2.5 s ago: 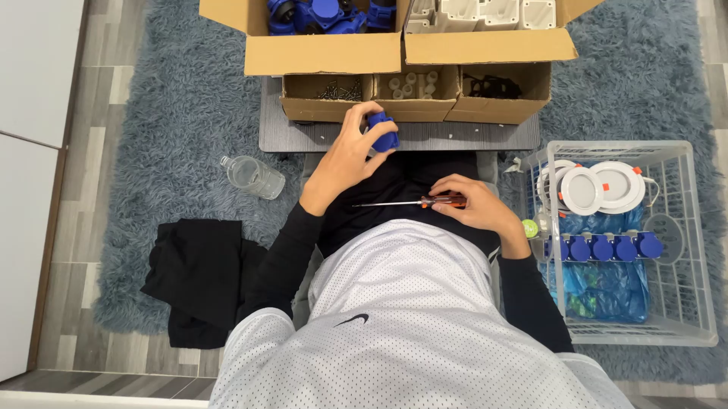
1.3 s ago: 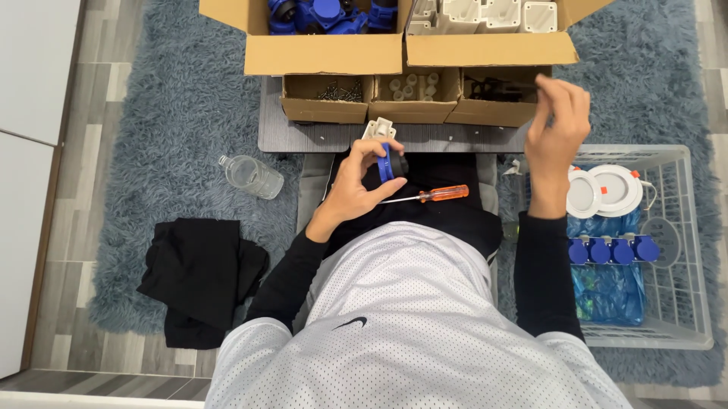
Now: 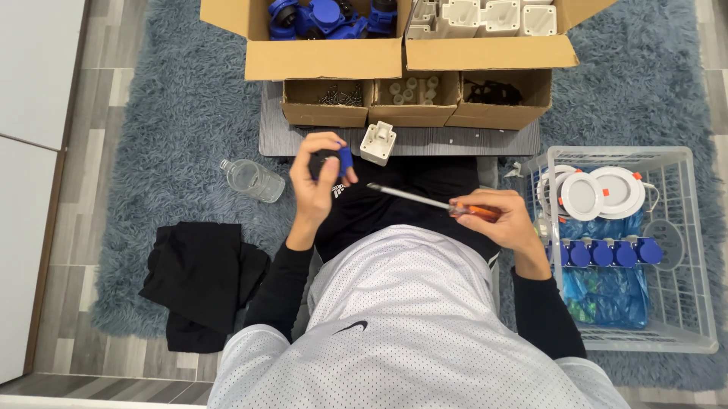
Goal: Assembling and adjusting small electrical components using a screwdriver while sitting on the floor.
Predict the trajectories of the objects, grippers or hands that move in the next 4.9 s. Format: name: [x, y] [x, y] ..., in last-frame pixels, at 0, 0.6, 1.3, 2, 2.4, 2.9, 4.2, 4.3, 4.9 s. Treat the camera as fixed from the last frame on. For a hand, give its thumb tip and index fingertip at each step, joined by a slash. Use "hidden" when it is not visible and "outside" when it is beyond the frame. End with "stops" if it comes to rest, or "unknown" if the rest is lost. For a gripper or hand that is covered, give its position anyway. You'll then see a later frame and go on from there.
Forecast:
blue and black industrial socket: [334, 166] [347, 178] [348, 181] [342, 178] [343, 176] [343, 175] [348, 173] [349, 173] [342, 171]
orange-handled screwdriver: [446, 206] [441, 207] [428, 214] [416, 217] [416, 221] [419, 216] [418, 224] [418, 223] [408, 220]
left hand: [333, 157]/[339, 148] [370, 170]/[363, 166] [367, 166]/[363, 176] [361, 159]/[360, 172] [365, 159]/[360, 171] [366, 157]/[356, 169] [372, 157]/[364, 172] [371, 157]/[366, 171] [359, 152]/[358, 166]
right hand: [455, 220]/[453, 203] [450, 216]/[450, 200] [438, 229]/[437, 213] [431, 231]/[423, 218] [430, 235]/[423, 219] [429, 229]/[427, 211] [429, 239]/[422, 222] [429, 238]/[423, 223] [420, 237]/[413, 221]

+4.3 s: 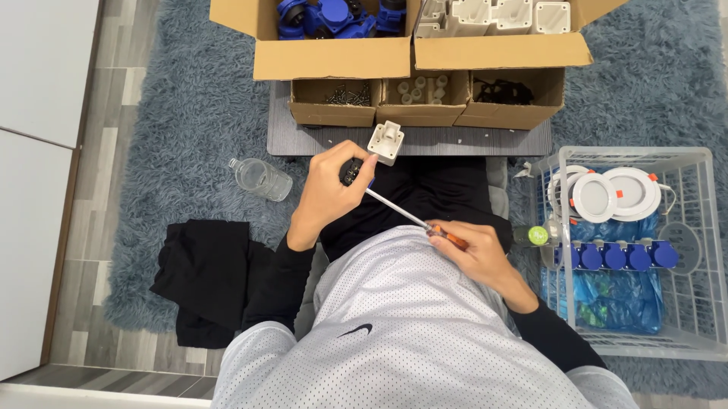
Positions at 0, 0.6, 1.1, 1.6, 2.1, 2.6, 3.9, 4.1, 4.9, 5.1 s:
blue and black industrial socket: [354, 173] [346, 170] [337, 157] [378, 171] [407, 194] [411, 211] [408, 195] [412, 192] stops
orange-handled screwdriver: [422, 224] [414, 221] [411, 200] [409, 196] [434, 193] stops
left hand: [376, 157]/[370, 171] [363, 151]/[363, 165] [366, 169]/[348, 135] [389, 168]/[394, 156] [400, 174]/[424, 177] [399, 181]/[417, 211] [407, 206]/[414, 178] [420, 209]/[419, 175] [411, 202]/[414, 167] [417, 208]/[417, 170]
right hand: [434, 238]/[427, 223] [425, 237]/[418, 221] [422, 213]/[423, 198] [421, 198]/[422, 169] [396, 208]/[408, 169] [440, 216]/[418, 198] [403, 207]/[421, 177] [416, 212]/[432, 165] [416, 204]/[425, 168] [428, 200]/[432, 163]

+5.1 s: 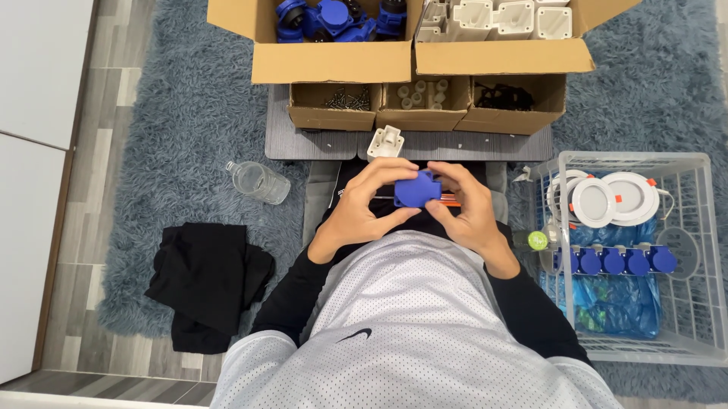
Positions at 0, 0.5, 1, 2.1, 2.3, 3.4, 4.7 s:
left hand: [417, 209]/[417, 171] [407, 193]/[411, 160] [418, 201]/[421, 163] [408, 190]/[414, 163] [409, 191]/[413, 159] [415, 196]/[417, 167] [309, 90]/[311, 82]
right hand: [427, 201]/[432, 163] [423, 197]/[426, 175] [425, 191]/[431, 159] [418, 199]/[426, 162] [422, 195]/[426, 169] [427, 190]/[430, 156] [461, 154]/[466, 139]

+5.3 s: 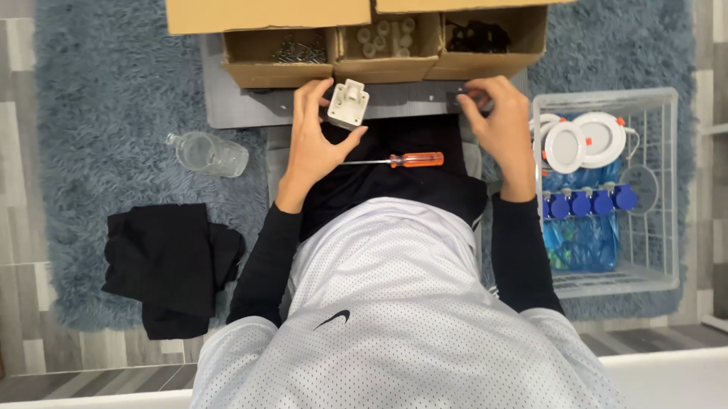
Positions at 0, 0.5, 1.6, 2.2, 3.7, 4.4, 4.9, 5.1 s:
white square plastic housing: [348, 105] [355, 105] [362, 106] [371, 109] [362, 109] stops
left hand: [365, 127]/[331, 79] [368, 127]/[345, 81] [376, 128]/[351, 83] [391, 135]/[360, 84] [381, 133]/[362, 89] [387, 134]/[361, 90] stops
right hand: [460, 99]/[466, 90] [426, 119]/[426, 105] [429, 106]/[425, 105] [419, 101]/[418, 96] [364, 108]/[357, 107] stops

